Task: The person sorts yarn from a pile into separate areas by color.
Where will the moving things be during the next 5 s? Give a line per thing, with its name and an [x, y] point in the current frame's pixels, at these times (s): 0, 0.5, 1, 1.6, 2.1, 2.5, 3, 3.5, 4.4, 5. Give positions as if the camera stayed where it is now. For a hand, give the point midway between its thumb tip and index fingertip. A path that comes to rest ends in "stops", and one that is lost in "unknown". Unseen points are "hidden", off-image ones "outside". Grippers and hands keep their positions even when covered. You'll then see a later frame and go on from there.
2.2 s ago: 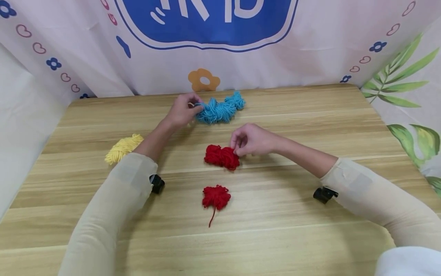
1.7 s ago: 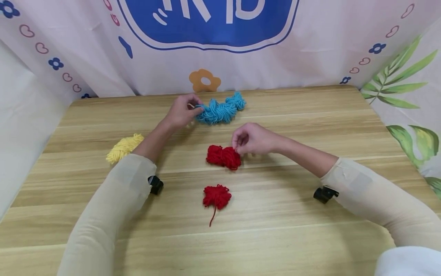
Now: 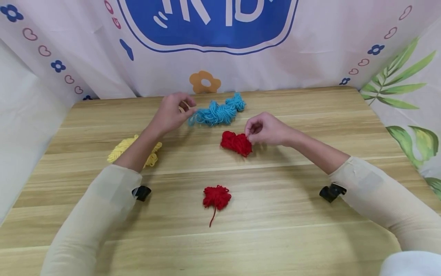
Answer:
larger red yarn skein: [236, 143] [238, 141] [241, 138] [247, 133] [255, 128] [259, 124] [264, 120] [268, 118] [275, 117] [280, 116]
left hand: [190, 109] [199, 115] [205, 121] [213, 130] [215, 136] [218, 144] [218, 149] [220, 154] [223, 166] [225, 173]
right hand: [242, 140] [244, 138] [247, 134] [254, 130] [261, 126] [266, 122] [271, 118] [275, 116] [282, 115] [286, 114]

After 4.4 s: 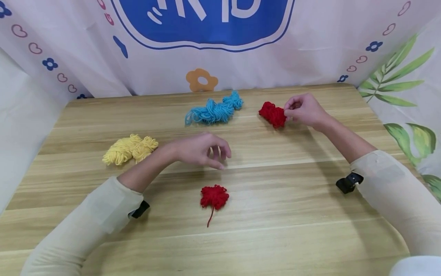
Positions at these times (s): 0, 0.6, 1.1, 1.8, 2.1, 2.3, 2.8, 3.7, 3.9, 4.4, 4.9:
small red yarn bundle with loose tail: [214, 196] [214, 196] [214, 196] [214, 197] [212, 197] [212, 198] [212, 193] [212, 189] [212, 189] [213, 190] [225, 180]
left hand: [220, 165] [222, 173] [221, 178] [217, 189] [216, 190] [215, 191] [212, 192] [209, 183] [208, 182] [209, 180] [215, 173]

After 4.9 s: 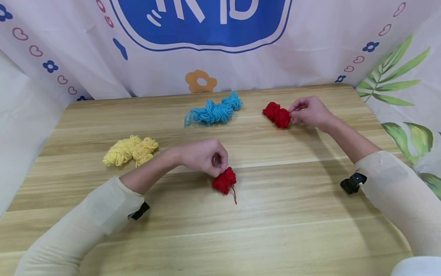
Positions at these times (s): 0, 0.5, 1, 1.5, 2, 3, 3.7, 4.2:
small red yarn bundle with loose tail: [224, 180] [234, 170] [242, 161] [250, 148] [256, 138] [262, 125] [265, 122] [269, 121]
left hand: [214, 173] [221, 164] [229, 155] [237, 143] [243, 134] [250, 122] [254, 118] [258, 118]
right hand: [283, 114] [283, 113] [283, 111] [286, 111] [289, 111] [294, 116] [294, 119] [292, 119]

